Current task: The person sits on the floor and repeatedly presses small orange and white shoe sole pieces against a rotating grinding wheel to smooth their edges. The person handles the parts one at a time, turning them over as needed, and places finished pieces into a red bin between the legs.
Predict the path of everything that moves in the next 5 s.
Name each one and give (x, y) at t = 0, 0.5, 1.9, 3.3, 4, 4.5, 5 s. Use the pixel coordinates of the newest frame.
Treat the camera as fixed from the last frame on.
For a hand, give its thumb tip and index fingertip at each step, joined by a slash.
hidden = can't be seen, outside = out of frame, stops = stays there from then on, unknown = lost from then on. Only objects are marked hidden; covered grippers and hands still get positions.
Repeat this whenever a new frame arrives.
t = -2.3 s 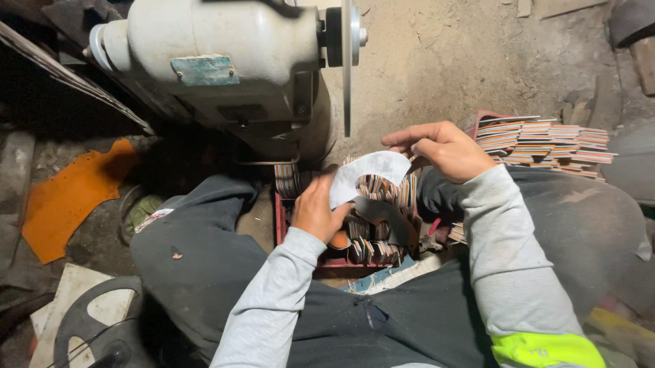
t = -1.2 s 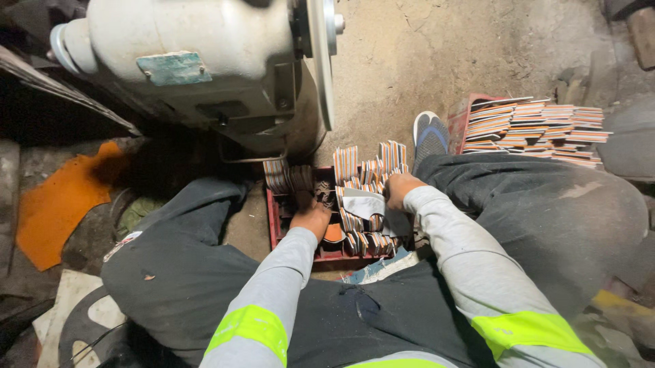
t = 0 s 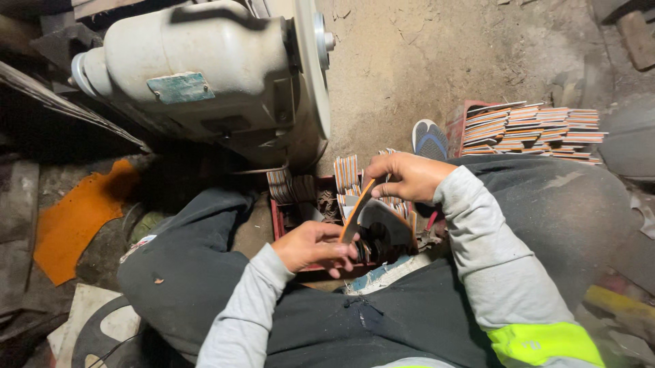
orange curved sole piece: (357, 208) (334, 126) (350, 158) (334, 125) (354, 178) (354, 178) (331, 123)
left hand: (343, 249)/(354, 241) (346, 166)/(349, 163) (350, 203)/(338, 177) (344, 169)/(348, 158) (367, 227)/(344, 213) (356, 231)/(331, 172) (353, 164)/(346, 150)
right hand: (372, 198)/(365, 188) (350, 131)/(336, 105) (373, 159)/(351, 143) (352, 132)/(331, 104) (374, 197)/(353, 168) (373, 175)/(366, 156) (356, 131)/(329, 102)

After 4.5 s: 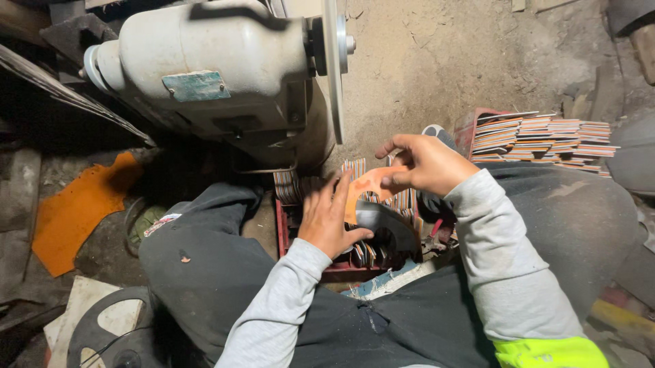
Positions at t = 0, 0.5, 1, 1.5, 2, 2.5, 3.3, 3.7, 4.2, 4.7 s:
orange curved sole piece: (366, 182) (346, 125) (345, 151) (352, 133) (348, 165) (352, 137) (365, 172) (367, 159) (346, 136) (357, 157)
left hand: (365, 235)/(344, 175) (366, 168)/(359, 153) (371, 198)/(362, 182) (373, 180)/(366, 160) (375, 209)/(362, 179) (373, 186)/(368, 170) (374, 222)/(355, 181) (370, 206)/(357, 178) (359, 191)/(357, 168) (364, 208)/(359, 182)
right hand: (387, 179)/(379, 160) (372, 134)/(346, 103) (373, 154)/(349, 131) (367, 137)/(354, 122) (372, 166)/(354, 153) (359, 140)/(349, 124) (374, 172)/(362, 154) (369, 145)/(370, 143) (369, 143)/(347, 120) (379, 163)/(358, 144)

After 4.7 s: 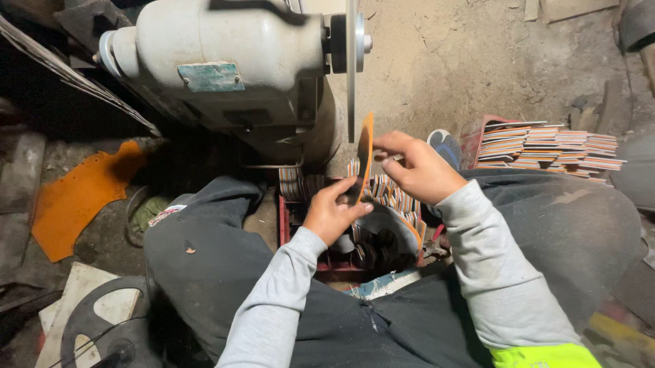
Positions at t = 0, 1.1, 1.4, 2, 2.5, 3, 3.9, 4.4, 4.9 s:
orange curved sole piece: (365, 157) (369, 152) (352, 126) (372, 165) (370, 169) (355, 119) (354, 139) (359, 147) (349, 160)
left hand: (369, 209)/(365, 183) (369, 208)/(356, 182) (364, 165)/(362, 153) (392, 216)/(373, 205) (371, 197)/(353, 158) (360, 159)/(362, 153) (359, 177)/(362, 167) (366, 191)/(362, 171) (357, 198)/(359, 182)
right hand: (388, 165)/(368, 144) (385, 157)/(372, 143) (375, 135)/(356, 106) (378, 211)/(367, 161) (391, 158)/(386, 148) (381, 133)/(357, 102) (378, 142)/(357, 122) (384, 153)/(367, 137) (377, 167)/(352, 147)

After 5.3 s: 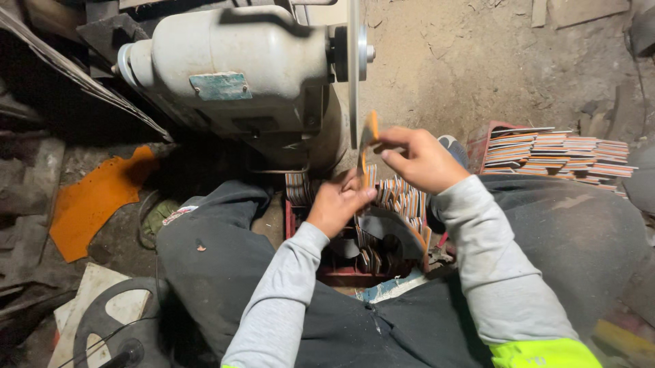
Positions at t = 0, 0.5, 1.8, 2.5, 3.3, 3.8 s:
orange curved sole piece: (366, 146) (374, 170) (402, 125) (376, 124) (384, 207) (409, 211)
left hand: (376, 190)/(374, 173) (367, 210)/(352, 186) (376, 199)/(367, 169) (366, 186)/(367, 173) (341, 235)/(337, 218) (334, 231)/(334, 231)
right hand: (386, 156)/(373, 141) (399, 176)/(384, 171) (378, 172)/(390, 161) (375, 162)/(361, 124) (397, 221)/(391, 211) (390, 214)/(390, 202)

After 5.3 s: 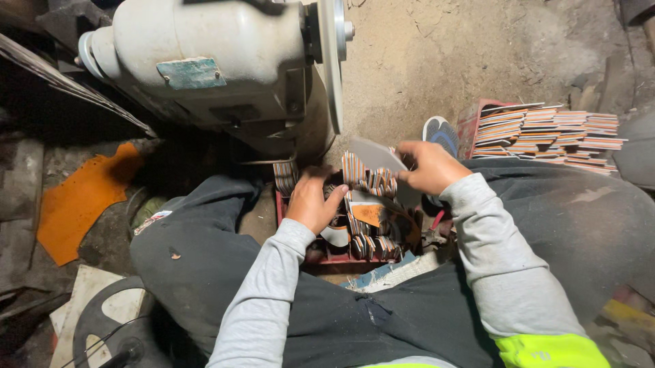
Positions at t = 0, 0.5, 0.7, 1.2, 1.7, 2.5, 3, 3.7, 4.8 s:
white curved sole piece: (379, 157) (367, 199) (364, 146) (346, 119) (357, 154) (344, 141) (351, 119) (350, 159) (364, 164)
left hand: (344, 187)/(331, 171) (364, 208)/(372, 215) (364, 188)/(363, 177) (355, 161)/(358, 155) (351, 199)/(336, 169) (354, 192)/(357, 171) (356, 164)/(359, 151) (356, 202)/(352, 177) (395, 231)/(373, 204)
right hand: (399, 174)/(399, 156) (390, 183)/(378, 175) (374, 144)/(379, 103) (364, 126)/(350, 97) (375, 157)/(361, 140) (359, 152)/(346, 125) (363, 132)/(350, 105) (372, 171)/(347, 149) (382, 196)/(366, 149)

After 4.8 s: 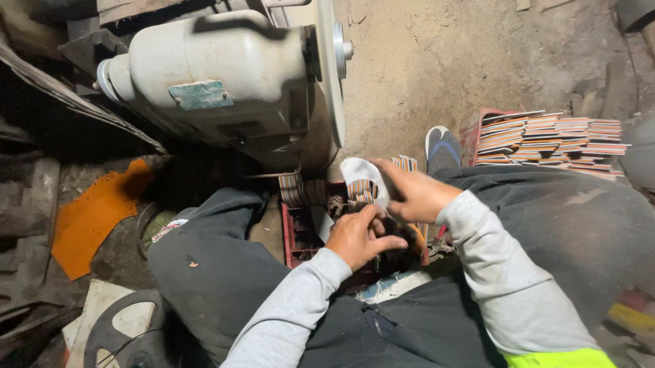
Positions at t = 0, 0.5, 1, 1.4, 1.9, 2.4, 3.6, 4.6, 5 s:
white curved sole piece: (368, 175) (365, 159) (349, 130) (364, 173) (350, 130) (355, 173) (348, 136) (352, 140) (352, 168)
left hand: (401, 241)/(378, 214) (382, 211)/(363, 172) (370, 174)/(363, 157) (375, 220)/(352, 188) (366, 178)/(367, 160) (357, 213)/(333, 188) (364, 185)/(365, 173) (376, 188)/(370, 166) (379, 212)/(363, 183)
right hand: (387, 206)/(370, 160) (379, 140)/(369, 132) (376, 142)/(349, 109) (387, 176)/(370, 169) (367, 135)/(348, 112) (378, 193)/(372, 185) (365, 145)/(350, 122) (367, 142)/(357, 128) (369, 174)/(354, 157)

